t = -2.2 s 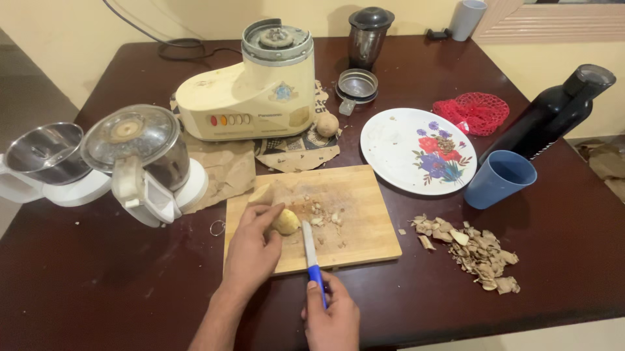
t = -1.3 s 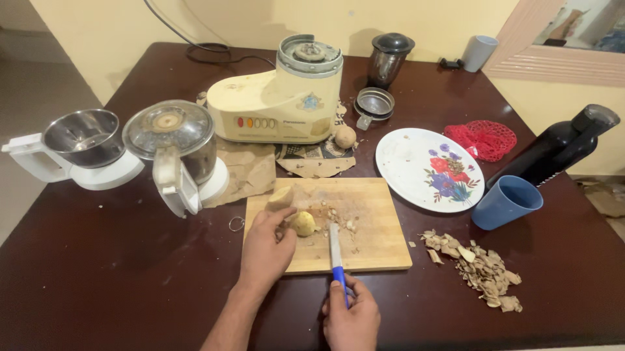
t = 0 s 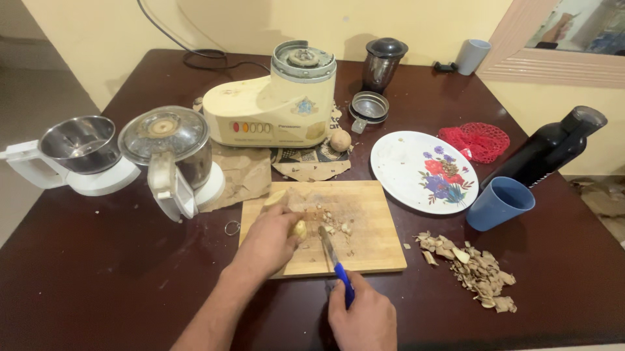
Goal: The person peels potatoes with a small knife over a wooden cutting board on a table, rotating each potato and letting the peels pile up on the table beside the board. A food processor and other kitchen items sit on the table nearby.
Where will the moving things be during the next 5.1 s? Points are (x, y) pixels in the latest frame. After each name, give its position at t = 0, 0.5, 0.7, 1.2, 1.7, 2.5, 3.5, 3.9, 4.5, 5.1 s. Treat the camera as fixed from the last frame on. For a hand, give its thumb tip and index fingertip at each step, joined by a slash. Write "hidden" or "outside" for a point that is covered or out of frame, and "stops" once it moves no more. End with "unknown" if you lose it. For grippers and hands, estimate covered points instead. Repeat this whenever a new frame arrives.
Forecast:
small knife with blue handle: (338, 264) (349, 265) (354, 264) (342, 269) (337, 270) (326, 264) (337, 260) (335, 261) (334, 266) (360, 253)
left hand: (296, 239)/(302, 215) (291, 243)/(312, 220) (309, 249)/(301, 214) (298, 239)/(292, 222) (290, 239)/(293, 214) (293, 236)/(291, 215) (295, 237)/(293, 216) (295, 236)/(291, 214) (287, 238)/(305, 220) (297, 244)/(291, 213)
right hand: (338, 282)/(345, 273) (350, 288)/(355, 271) (354, 285)/(360, 269) (347, 288)/(352, 269) (339, 290)/(346, 264) (331, 282)/(331, 259) (347, 284)/(342, 251) (340, 275)/(342, 261) (341, 281)/(344, 267) (366, 269)/(368, 264)

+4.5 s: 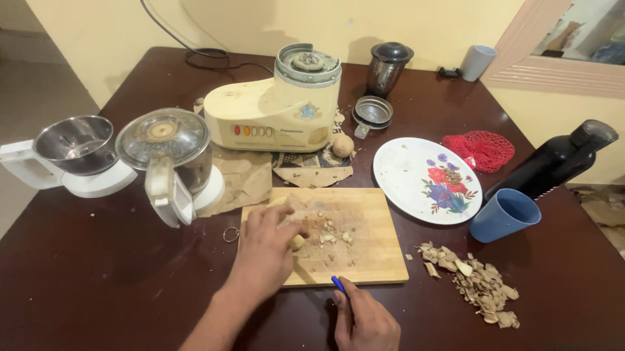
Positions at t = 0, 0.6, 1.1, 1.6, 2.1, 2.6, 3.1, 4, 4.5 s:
small knife with blue handle: (333, 278) (359, 264) (350, 272) (354, 276) (349, 285) (351, 283) (347, 268) (324, 248) (340, 246)
peeled yellow potato half: (297, 242) (292, 242) (286, 244) stops
small potato peel scraps: (333, 234) (333, 234) (333, 239) (341, 234) (354, 229) (356, 228) (358, 231) (368, 229) (371, 228)
left hand: (284, 248)/(304, 229) (295, 255)/(289, 221) (289, 253)/(277, 232) stops
right hand: (339, 294)/(343, 278) (365, 281)/(368, 275) (354, 284)/(357, 280) (360, 290)/(371, 294) (353, 298)/(365, 305) (358, 302)/(369, 306) (356, 283)/(364, 281) (327, 266)/(343, 276) (340, 268)/(357, 274)

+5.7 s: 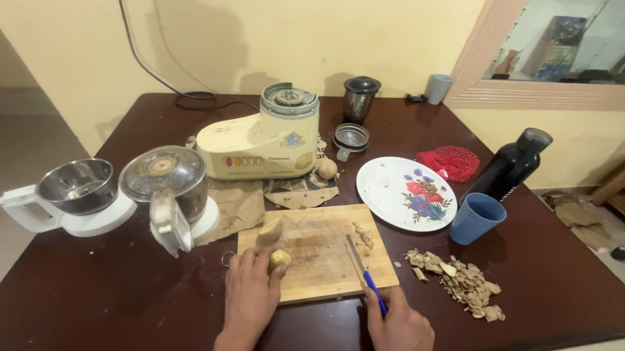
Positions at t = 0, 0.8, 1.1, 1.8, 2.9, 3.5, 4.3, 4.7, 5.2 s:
small knife with blue handle: (365, 273) (374, 276) (378, 274) (382, 280) (345, 266) (345, 269) stops
brown unpeeled potato half: (269, 232) (276, 229) (323, 242) (328, 252) (320, 256) (324, 255) stops
left hand: (282, 268)/(273, 249) (280, 224)/(275, 219) (327, 247)/(321, 232) (330, 267)/(324, 236) (331, 263)/(325, 249) stops
right hand: (371, 293)/(384, 300) (385, 296)/(390, 302) (388, 294)/(394, 300) (391, 296)/(396, 290) (357, 300)/(347, 263) (360, 305)/(347, 265) stops

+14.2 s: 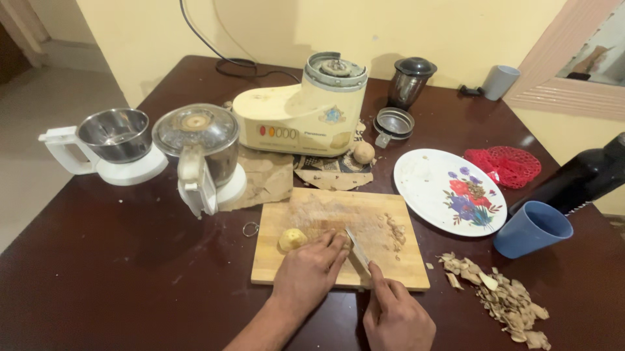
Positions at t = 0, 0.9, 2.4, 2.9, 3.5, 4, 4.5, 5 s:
left hand: (345, 253)/(340, 239) (351, 250)/(338, 227) (344, 239)/(339, 229) stops

